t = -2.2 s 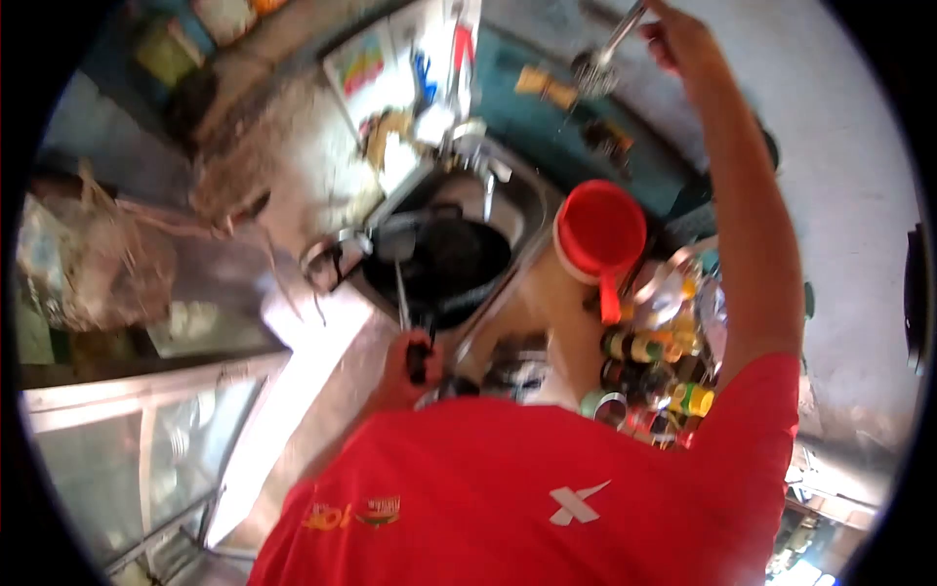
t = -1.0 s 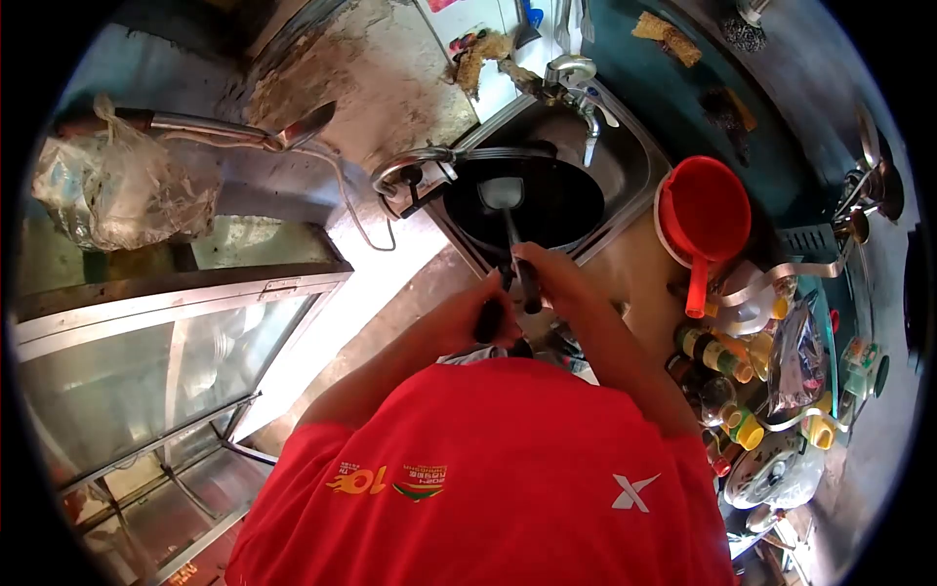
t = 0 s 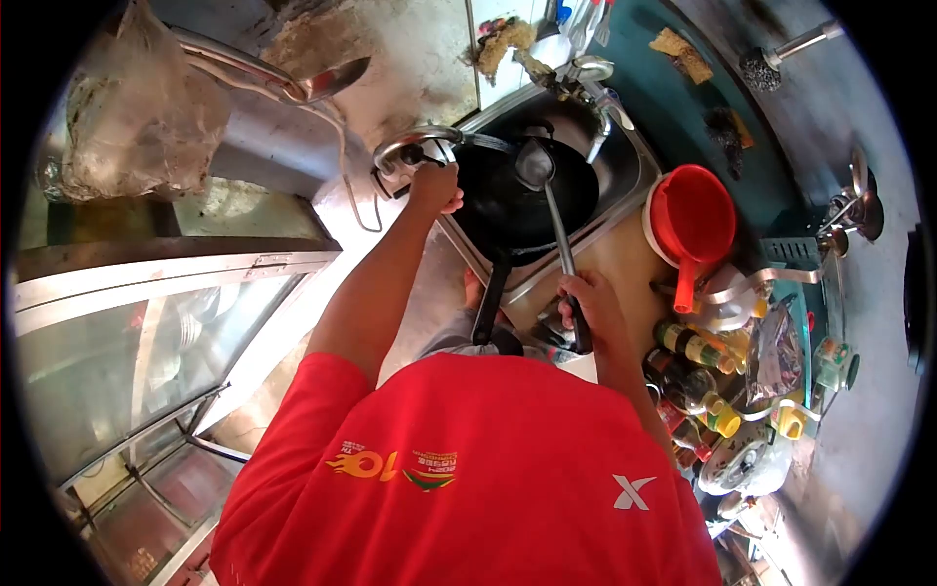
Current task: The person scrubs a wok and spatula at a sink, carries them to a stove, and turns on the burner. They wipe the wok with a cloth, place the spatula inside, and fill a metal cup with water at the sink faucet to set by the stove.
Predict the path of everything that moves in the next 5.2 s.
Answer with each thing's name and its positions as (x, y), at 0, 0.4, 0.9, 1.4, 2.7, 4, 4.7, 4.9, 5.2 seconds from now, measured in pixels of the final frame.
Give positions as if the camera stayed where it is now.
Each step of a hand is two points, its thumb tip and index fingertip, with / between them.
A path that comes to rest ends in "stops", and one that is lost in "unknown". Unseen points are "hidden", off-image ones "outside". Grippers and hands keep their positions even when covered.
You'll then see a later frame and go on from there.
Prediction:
black wok: (520, 198) (525, 192) (610, 237) (610, 302) outside outside outside outside outside
metal spatula with wooden handle: (559, 234) (584, 239) (564, 256) (547, 284) outside outside outside outside outside
left hand: (457, 166)/(459, 187) (520, 298)/(509, 307) (494, 309)/(477, 304) (428, 362)/(425, 351) (467, 584)/(475, 580) outside outside outside outside
right hand: (563, 281)/(567, 285) (584, 296)/(592, 295) (580, 351)/(592, 338) (554, 409)/(572, 398) outside outside outside outside outside

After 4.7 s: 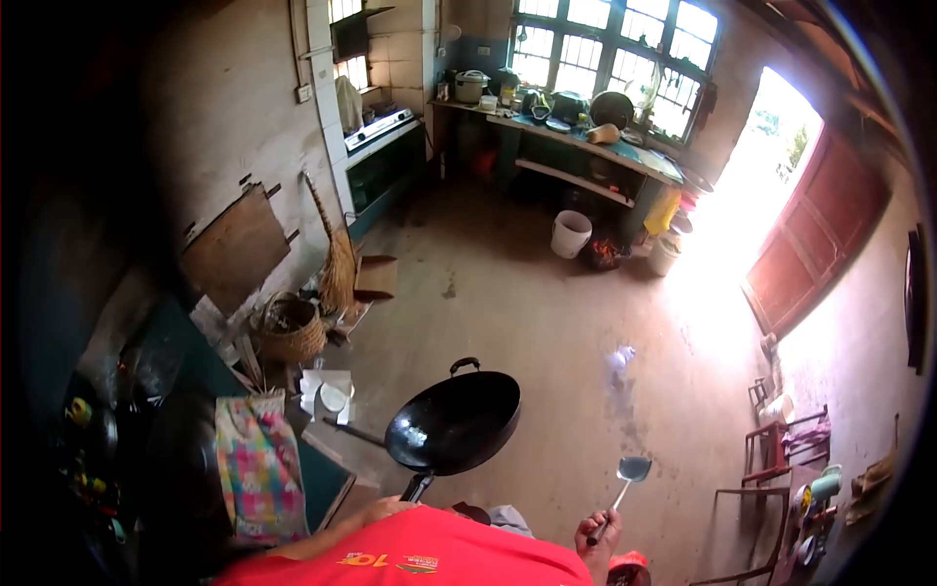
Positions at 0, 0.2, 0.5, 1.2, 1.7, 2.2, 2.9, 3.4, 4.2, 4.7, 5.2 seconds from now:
black wok: (454, 422) (448, 381) (448, 301) (448, 175) (434, 126) (409, 105) (378, 95) (377, 100) stops
metal spatula with wooden handle: (619, 497) (624, 444) (596, 307) (552, 201) (495, 139) (452, 117) (424, 85) (395, 94) (387, 102) stops
left hand: (416, 510)/(427, 508) (425, 453)/(433, 455) (448, 347)/(454, 352) (448, 184)/(449, 190) (446, 130)/(441, 134) (414, 107)/(412, 112) (393, 97)/(390, 99) (391, 100)/(388, 103) (383, 106)/(380, 108) (375, 102)/(371, 102) (385, 106)/(383, 106)
right hand: (614, 507)/(609, 515) (620, 447)/(616, 452) (590, 310)/(591, 316) (551, 204)/(551, 204) (497, 141)/(495, 142) (457, 120)/(457, 121) (432, 88)/(430, 89) (404, 92)/(405, 94) (403, 110)/(402, 112) (402, 128)/(400, 126) (401, 129)/(400, 127)

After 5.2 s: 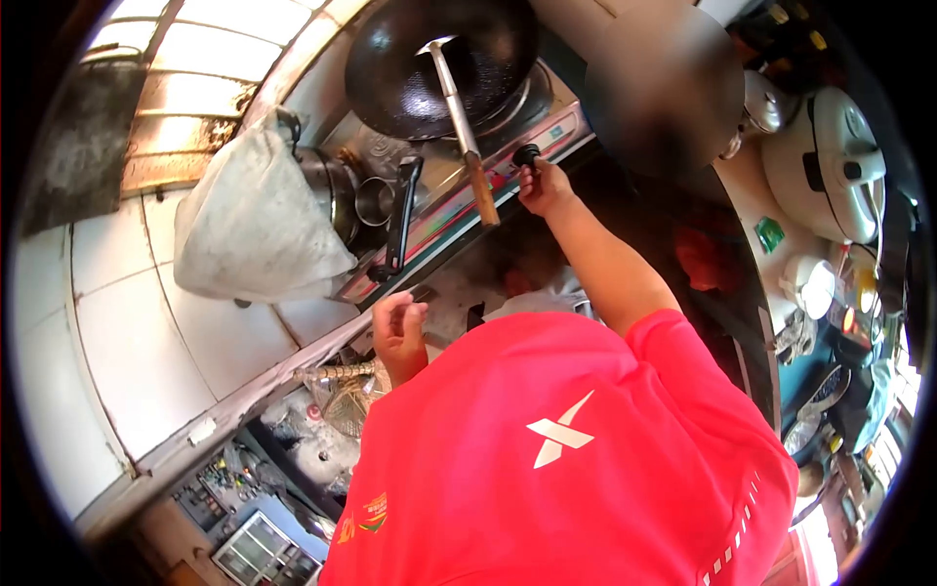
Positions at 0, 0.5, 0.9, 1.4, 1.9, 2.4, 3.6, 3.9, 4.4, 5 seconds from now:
metal spatula with wooden handle: (460, 125) (460, 125) (460, 125) (460, 125) (460, 125) (460, 125) (460, 125) (460, 125) (460, 125) (422, 272)
small beige cloth: (795, 337) (795, 337) (795, 337) (795, 337) (795, 337) (795, 337) (795, 337) (796, 329) (687, 327) (317, 148)
left hand: (411, 307)/(405, 297) (413, 322)/(409, 313) (412, 336)/(410, 325) (420, 330)/(417, 323) (424, 334)/(422, 326) (436, 325)/(434, 317) (483, 313)/(485, 305) (488, 317)/(490, 312) (463, 202)/(501, 206) (408, 369)/(430, 350)
right hand: (534, 158)/(527, 165) (532, 156)/(524, 162) (533, 156)/(525, 162) (529, 154)/(523, 157) (538, 157)/(526, 164) (551, 162)/(546, 174) (746, 327)/(756, 325) (789, 320)/(812, 315) (706, 332)/(696, 315) (384, 191)/(354, 155)

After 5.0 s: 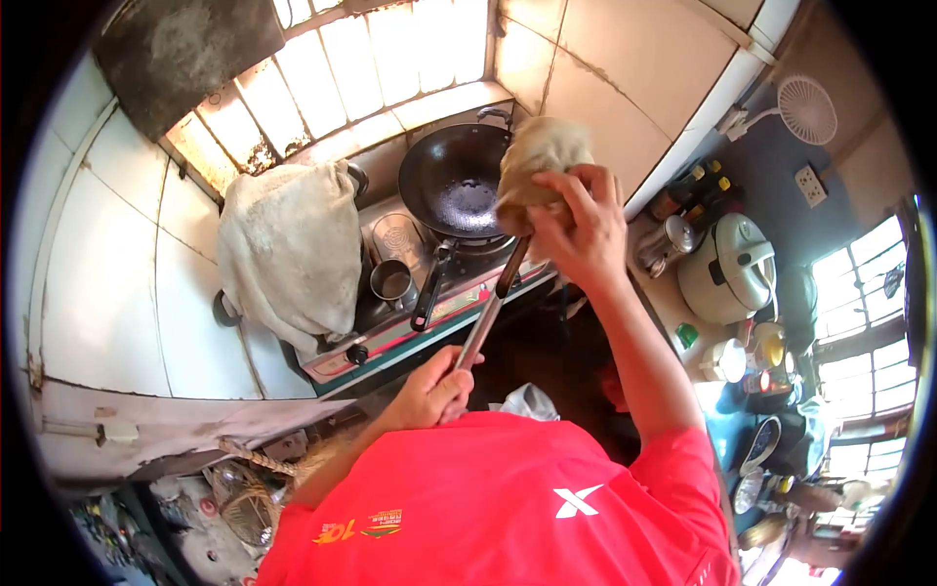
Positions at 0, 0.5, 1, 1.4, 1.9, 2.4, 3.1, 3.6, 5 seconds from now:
metal spatula with wooden handle: (498, 293) (509, 243) (425, 223) (387, 232) (381, 239) (383, 242) (373, 248) (371, 253) (392, 268)
small beige cloth: (539, 168) (517, 179) (495, 118) (458, 169) (467, 157) (496, 229) (457, 217) (426, 224) (470, 266)
left hand: (469, 373)/(478, 367) (469, 363)/(465, 350) (443, 316)/(432, 307) (439, 309)/(425, 298) (433, 308)/(422, 299) (432, 311)/(422, 301) (429, 312)/(416, 303) (431, 312)/(418, 303) (428, 343)/(410, 329)
right hand: (547, 206)/(550, 181) (561, 152)/(537, 155) (503, 104)/(499, 101) (467, 188)/(466, 173) (472, 148)/(473, 142) (494, 224)/(475, 238) (466, 204)/(451, 208) (426, 230)/(417, 226) (469, 282)/(469, 263)

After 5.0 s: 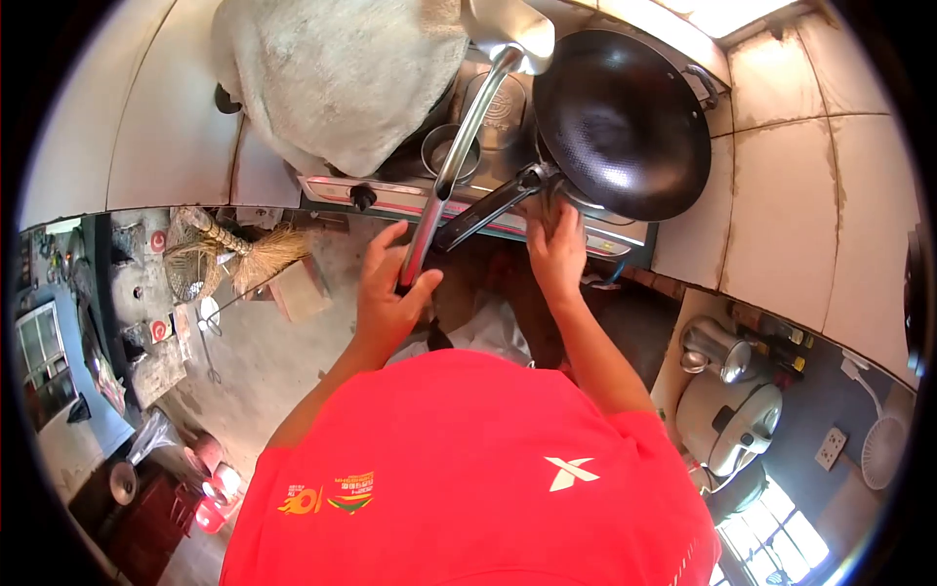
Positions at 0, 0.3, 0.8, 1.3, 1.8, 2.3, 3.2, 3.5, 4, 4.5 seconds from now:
metal spatula with wooden handle: (460, 146) (404, 181) (439, 174) (438, 166) (538, 257) (547, 399) (613, 204) stops
small beige cloth: (548, 205) (528, 180) (608, 232) (555, 238) (593, 430) (589, 426) (567, 449) (568, 472) (603, 513) (614, 503)
left hand: (432, 274)/(424, 243) (394, 314)/(386, 288) (399, 309)/(394, 280) (392, 314)/(389, 291) (434, 357)/(434, 341) (452, 442)/(455, 426) (621, 238)/(612, 264) (469, 263)/(463, 251) (445, 165)/(439, 157) (485, 186)/(477, 178)
right hand: (532, 222)/(549, 203) (490, 162)/(498, 136) (602, 234)/(617, 225) (515, 218)/(515, 214) (599, 422)/(613, 408) (627, 398)/(627, 388) (589, 450)/(589, 436) (588, 482)/(584, 468) (618, 516)/(623, 513) (586, 461)/(585, 453)

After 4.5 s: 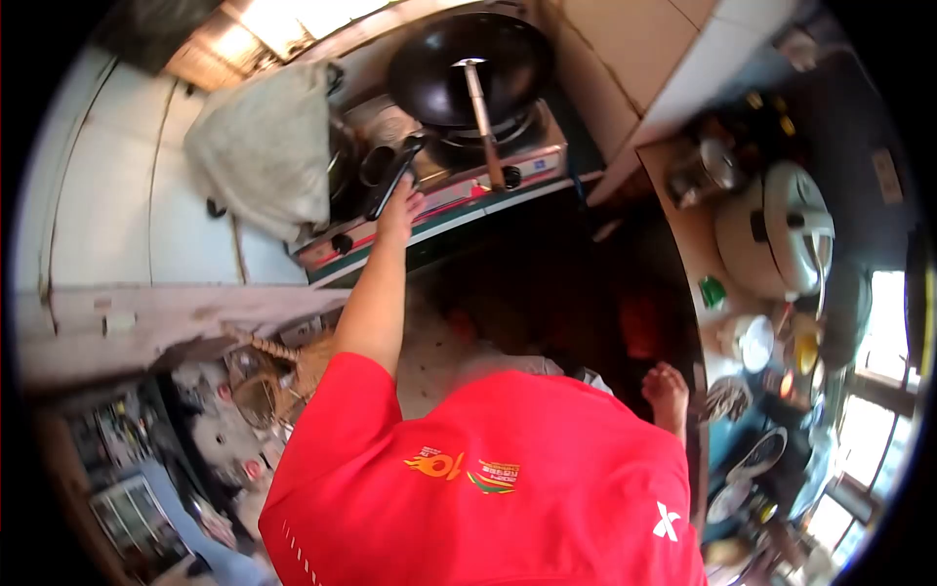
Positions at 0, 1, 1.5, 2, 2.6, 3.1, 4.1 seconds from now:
metal cup: (379, 166) (309, 523) (432, 585) outside outside outside (194, 545)
left hand: (406, 178)/(406, 180) (336, 526)/(328, 526) (431, 582)/(439, 578) outside/(413, 583) outside outside (200, 549)/(202, 548)
right hand: (666, 370)/(661, 364) (508, 398)/(506, 395) (406, 407)/(409, 405) (308, 504)/(312, 502) (271, 576)/(275, 574) (234, 571)/(237, 570) (187, 529)/(189, 528)

